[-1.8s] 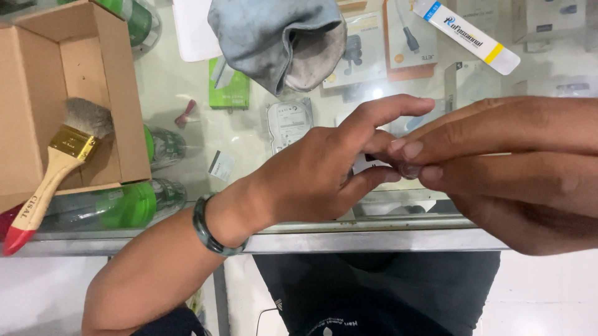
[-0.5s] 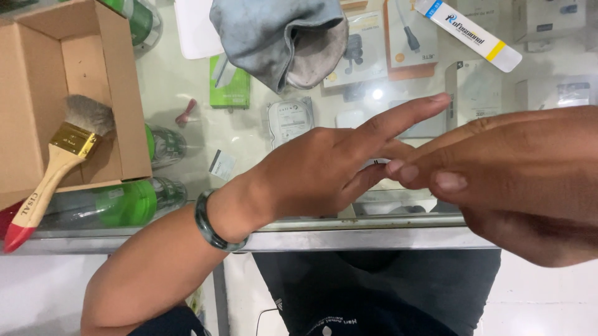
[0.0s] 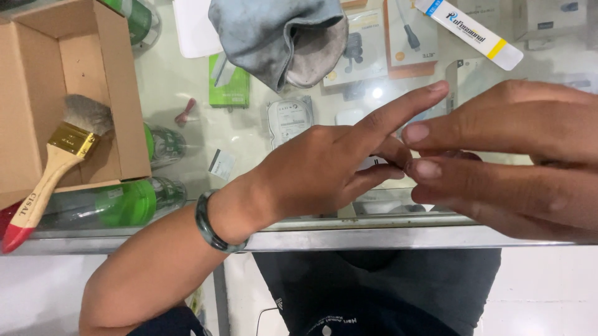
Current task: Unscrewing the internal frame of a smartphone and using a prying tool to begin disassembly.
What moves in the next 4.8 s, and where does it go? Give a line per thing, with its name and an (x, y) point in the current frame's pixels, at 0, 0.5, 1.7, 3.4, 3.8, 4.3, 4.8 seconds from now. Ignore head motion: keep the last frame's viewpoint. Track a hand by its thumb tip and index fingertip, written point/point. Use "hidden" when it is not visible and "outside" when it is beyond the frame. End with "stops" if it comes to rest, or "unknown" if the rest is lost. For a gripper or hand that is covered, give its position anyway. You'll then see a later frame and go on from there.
clear-handled screwdriver: (437, 156) (434, 161) (492, 132) (487, 100) (488, 83) (389, 156) (414, 155)
white smartphone without back cover: (371, 162) (371, 162) (371, 162) (371, 162) (349, 168) (385, 158) (371, 143)
left hand: (393, 178)/(428, 95) (395, 178)/(425, 92) (396, 151)/(407, 60) (188, 84)/(178, 42) (327, 207)/(312, 148) (336, 151)/(360, 127) (344, 170)/(340, 143)
right hand: (452, 192)/(429, 174) (433, 184)/(450, 131) (504, 143)/(537, 84) (495, 132)/(491, 71) (523, 74)/(531, 61) (407, 171)/(403, 134) (441, 135)/(399, 143)

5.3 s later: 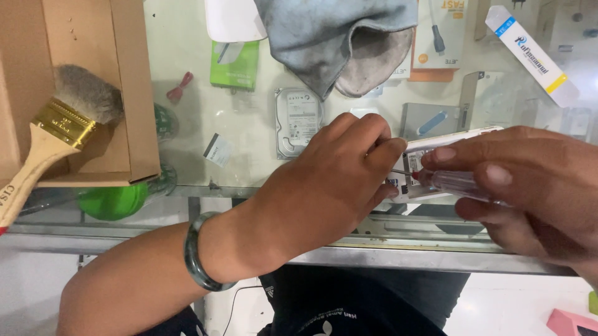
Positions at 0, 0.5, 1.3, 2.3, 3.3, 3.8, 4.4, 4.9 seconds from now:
clear-handled screwdriver: (447, 181) (423, 187) (421, 179) (438, 187) (423, 188) (426, 190) (428, 187) (440, 190)
left hand: (391, 188)/(394, 155) (413, 197)/(462, 145) (424, 199)/(450, 154) (421, 192)/(410, 155) (442, 217)/(454, 156) (431, 208)/(437, 154) (430, 203)/(439, 125) (442, 205)/(437, 107)
right hand: (476, 188)/(452, 151) (426, 194)/(448, 171) (435, 205)/(456, 173) (465, 224)/(465, 174) (421, 206)/(457, 195) (418, 213)/(461, 196) (428, 212)/(471, 187) (429, 236)/(476, 199)

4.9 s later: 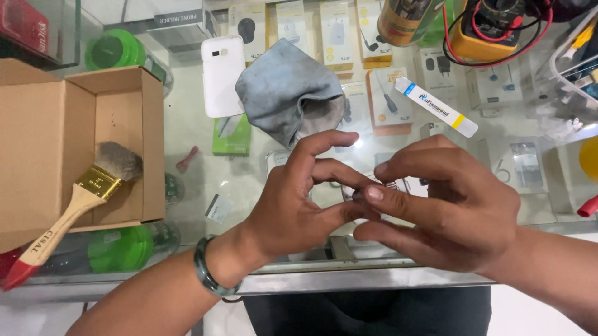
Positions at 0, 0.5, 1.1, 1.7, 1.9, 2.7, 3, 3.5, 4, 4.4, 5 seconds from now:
clear-handled screwdriver: (362, 196) (370, 191) (372, 199) (348, 209) (348, 203) (365, 189) (370, 188) (372, 191) (371, 193) (375, 189) (373, 188)
left hand: (372, 211)/(352, 142) (367, 205)/(365, 152) (374, 210)/(369, 155) (368, 212)/(358, 157) (371, 210)/(360, 156) (369, 203)/(370, 128) (384, 211)/(370, 135) (361, 207)/(373, 132) (363, 210)/(371, 127) (369, 204)/(364, 123) (362, 207)/(365, 123)
right hand: (360, 231)/(374, 193) (418, 241)/(419, 324) (429, 315)/(413, 293) (362, 210)/(362, 172) (343, 227)/(353, 203) (377, 185)/(387, 177) (369, 202)/(402, 184) (364, 218)/(392, 198) (358, 215)/(397, 186) (357, 212)/(394, 187) (352, 212)/(391, 189)

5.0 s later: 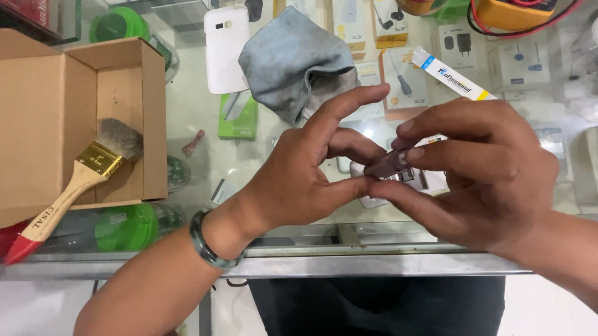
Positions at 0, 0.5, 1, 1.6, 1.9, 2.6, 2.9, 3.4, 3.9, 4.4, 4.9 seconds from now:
clear-handled screwdriver: (387, 165) (385, 163) (399, 157) (400, 156) (399, 158) (393, 173) (392, 169) (392, 166) (378, 174) stops
left hand: (375, 186)/(381, 92) (376, 182)/(380, 96) (377, 175)/(373, 87) (372, 178)/(384, 127) (370, 174)/(388, 143) (369, 181)/(385, 147) (366, 177)/(387, 142) (372, 181)/(388, 139) (376, 185)/(382, 156) (365, 179)/(383, 150) (364, 181)/(383, 150)
right hand: (363, 192)/(408, 167) (373, 183)/(418, 153) (396, 174)/(435, 145) (400, 175)/(435, 146) (396, 175)/(430, 150) (405, 190)/(423, 176) (394, 197)/(422, 175) (388, 194)/(428, 163) (394, 179)/(403, 166) (386, 184)/(407, 159) (386, 183)/(406, 159)

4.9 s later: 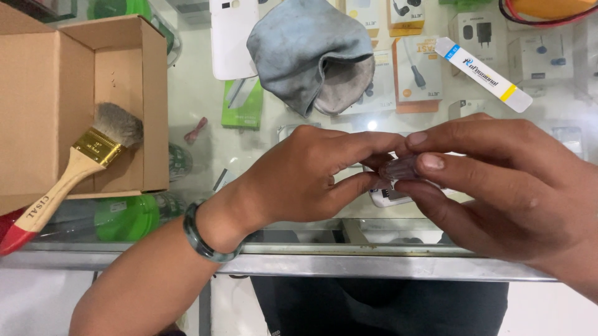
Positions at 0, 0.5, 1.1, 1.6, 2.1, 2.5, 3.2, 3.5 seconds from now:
clear-handled screwdriver: (397, 169) (400, 164) (406, 167) (406, 167) (401, 164) (413, 163) stops
left hand: (379, 179)/(402, 147) (384, 181)/(402, 145) (388, 182)/(412, 107) (366, 176)/(414, 106) (368, 172)/(415, 110) (389, 183)/(416, 110) (373, 174)/(412, 107) (370, 172)/(413, 105)
right hand: (403, 183)/(431, 158) (410, 174)/(433, 151) (400, 197)/(440, 173) (402, 198)/(430, 166) (422, 179)/(437, 159) (409, 181)/(462, 161) (412, 181)/(444, 155) (419, 180)/(448, 156)

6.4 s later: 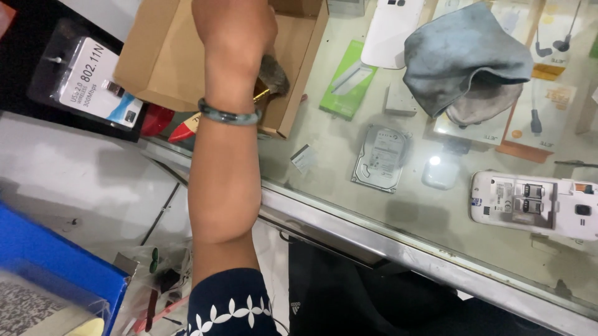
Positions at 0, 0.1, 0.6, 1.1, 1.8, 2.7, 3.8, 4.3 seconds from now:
clear-handled screwdriver: hidden hidden hidden outside outside (580, 143) (572, 143) (573, 143)
white smartphone without back cover: (536, 203) (536, 203) (536, 203) (553, 201) (549, 196) (547, 172) (540, 174) (538, 166)
left hand: (266, 24)/(268, 27) (284, 25)/(288, 26) (465, 174)/(478, 171) (475, 248)/(494, 159) (468, 223)/(503, 163) (506, 239)/(544, 140) (499, 229)/(549, 126) (500, 198)/(530, 113)

